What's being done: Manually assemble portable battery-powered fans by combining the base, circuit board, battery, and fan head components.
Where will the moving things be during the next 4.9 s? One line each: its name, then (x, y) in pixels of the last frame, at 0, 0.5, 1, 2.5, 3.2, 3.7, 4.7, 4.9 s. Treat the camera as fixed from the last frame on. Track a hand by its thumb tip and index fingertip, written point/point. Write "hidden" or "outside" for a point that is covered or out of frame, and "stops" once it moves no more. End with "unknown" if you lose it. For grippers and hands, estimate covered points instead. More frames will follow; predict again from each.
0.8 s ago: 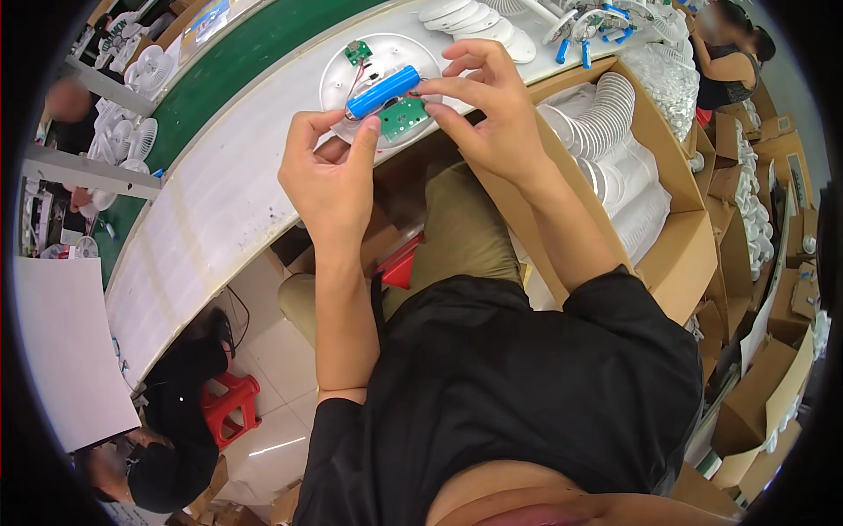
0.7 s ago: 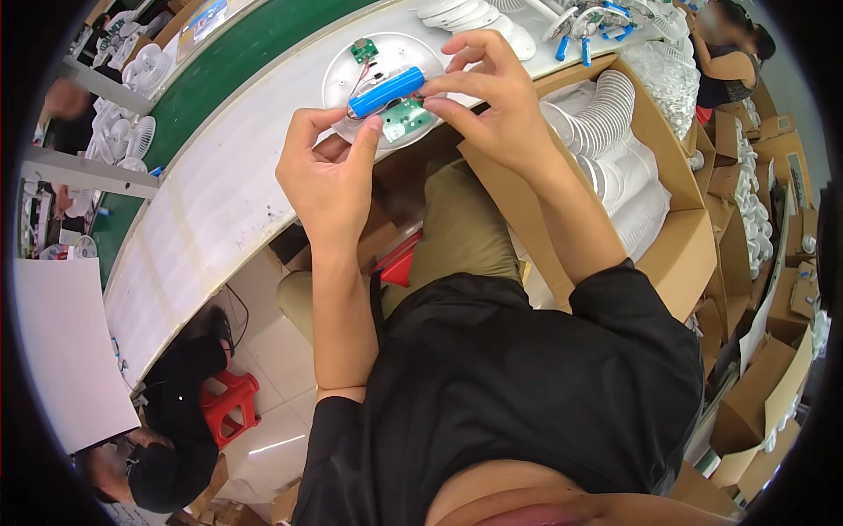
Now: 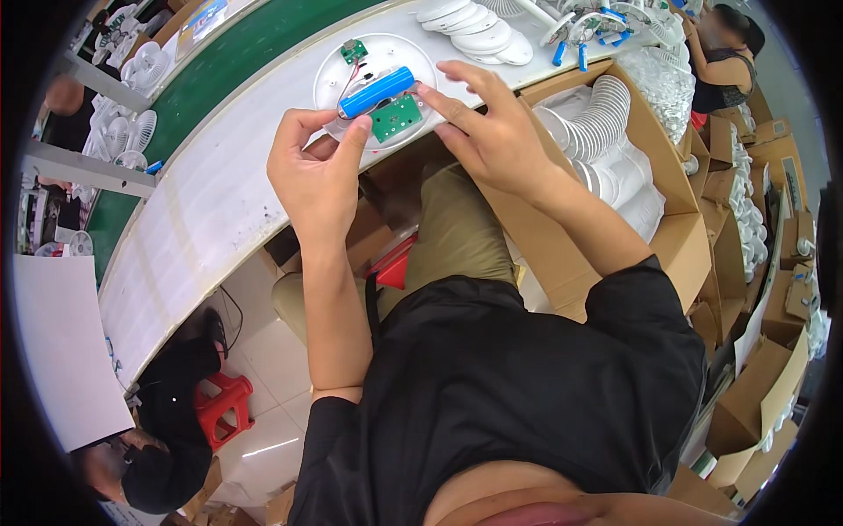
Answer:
white portable fan with round base: (375, 89) (367, 89) (355, 92) (306, 162) (320, 117) (327, 161) (326, 210) (336, 205)
white round base cover: hidden hidden hidden (432, 67) (377, 150) (376, 211) (361, 265) (371, 264)
left hand: (363, 125)/(339, 119) (363, 128)/(338, 126) (334, 129)/(328, 124) (278, 203)/(271, 184) (340, 189)/(310, 152) (354, 262)/(310, 215) (326, 310)/(288, 257) (339, 305)/(307, 259)
right hand: (450, 118)/(422, 95) (437, 124)/(411, 87) (472, 102)/(431, 86) (444, 68)/(451, 32) (401, 138)/(401, 68) (400, 211)/(394, 132) (376, 271)/(336, 208) (363, 272)/(327, 233)

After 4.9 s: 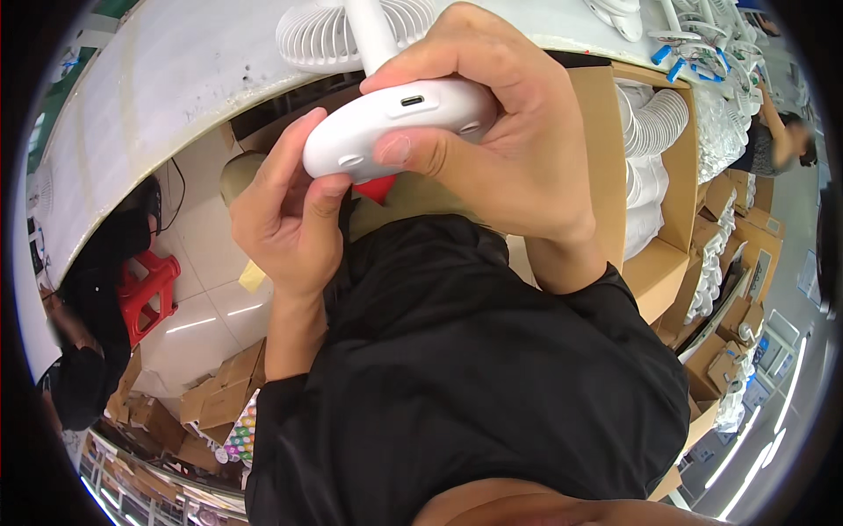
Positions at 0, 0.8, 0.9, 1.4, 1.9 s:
white portable fan with round base: (381, 63) (405, 91) (403, 106) (371, 115) (405, 97)
white round base cover: (395, 138) (337, 148) (334, 162) (299, 156) (327, 186)
left hand: (338, 174)/(308, 115) (188, 115)/(288, 102) (192, 151)/(305, 123) (155, 114)/(256, 68) (218, 146)/(328, 133)
right hand: (389, 144)/(376, 87) (395, 141)/(358, 52) (369, 161)/(325, 68) (364, 168)/(312, 69) (342, 199)/(305, 83)

